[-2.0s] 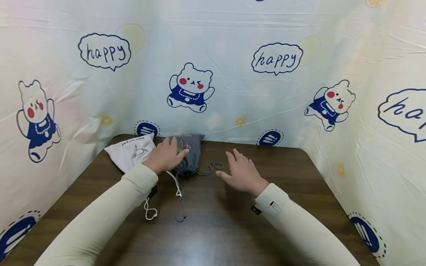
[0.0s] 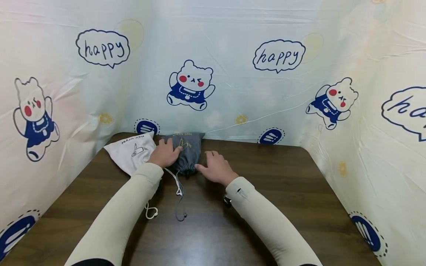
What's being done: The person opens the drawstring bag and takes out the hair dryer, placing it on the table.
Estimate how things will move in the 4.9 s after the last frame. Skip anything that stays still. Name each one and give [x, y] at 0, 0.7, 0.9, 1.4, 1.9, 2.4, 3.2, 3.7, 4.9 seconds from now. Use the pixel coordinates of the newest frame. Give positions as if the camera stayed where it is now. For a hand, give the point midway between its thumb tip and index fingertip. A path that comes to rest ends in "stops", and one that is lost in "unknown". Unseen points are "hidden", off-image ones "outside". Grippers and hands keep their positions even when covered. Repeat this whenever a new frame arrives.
right hand: [195, 159] [191, 159] [192, 158] [190, 157] [185, 159] [184, 160] [184, 166] stops

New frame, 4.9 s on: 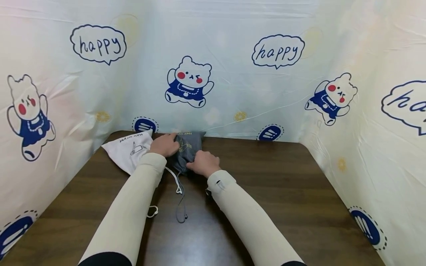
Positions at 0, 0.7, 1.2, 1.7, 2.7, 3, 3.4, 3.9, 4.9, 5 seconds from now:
gray drawstring bag: [185, 151] [188, 153] [190, 153] [191, 154] [194, 157] [195, 159] [197, 160] [199, 162] [202, 166] [203, 167]
left hand: [169, 137] [171, 139] [173, 140] [175, 141] [177, 143] [178, 145] [180, 147] [181, 148] [185, 152] [186, 153]
right hand: [185, 166] [188, 170] [191, 171] [193, 172] [195, 176] [197, 178] [199, 179] [201, 182] [206, 187] [206, 187]

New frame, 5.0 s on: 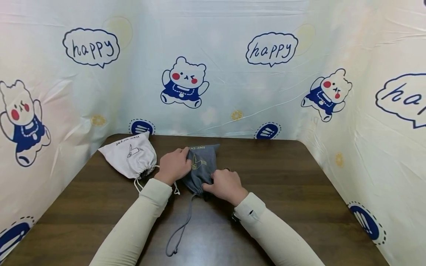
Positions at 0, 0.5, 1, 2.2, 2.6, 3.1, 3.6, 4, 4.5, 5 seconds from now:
gray drawstring bag: [200, 167] [203, 169] [206, 171] [213, 176] [215, 177] stops
left hand: [183, 153] [186, 155] [189, 157] [196, 160] [198, 162] [199, 162] [203, 165] [205, 191] [209, 207] [207, 203]
right hand: [203, 188] [207, 191] [209, 193] [217, 198] [219, 200] [220, 201] [224, 196] [229, 197] [228, 210] [225, 207]

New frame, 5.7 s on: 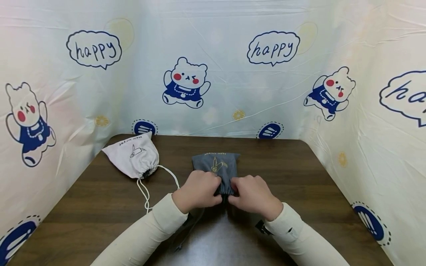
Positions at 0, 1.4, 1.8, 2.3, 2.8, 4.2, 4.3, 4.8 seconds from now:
left hand: [209, 194] [211, 180] [211, 180] [210, 179] [209, 178] [205, 175] stops
right hand: [227, 196] [225, 182] [226, 182] [225, 181] [227, 180] [229, 178] stops

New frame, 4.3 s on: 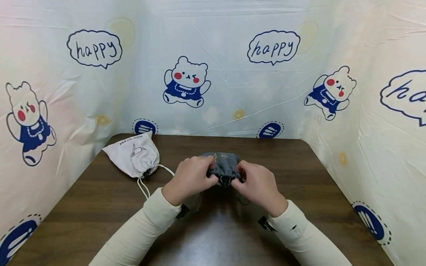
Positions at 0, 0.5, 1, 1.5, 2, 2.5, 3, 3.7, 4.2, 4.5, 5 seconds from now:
left hand: [206, 174] [205, 172] [204, 171] [203, 170] [202, 169] [200, 169] [200, 168] stops
right hand: [230, 177] [231, 176] [232, 177] [233, 177] [235, 176] [236, 175] [236, 175] stops

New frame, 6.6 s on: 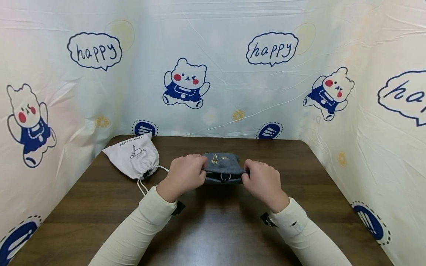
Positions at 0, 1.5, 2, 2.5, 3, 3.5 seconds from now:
gray drawstring bag: [222, 166] [220, 169] [219, 170] [219, 175] [219, 177] [218, 179]
left hand: [191, 170] [195, 179] [196, 184] [197, 191] [199, 195] [198, 199]
right hand: [239, 174] [240, 179] [239, 180] [243, 188] [242, 191] [240, 194]

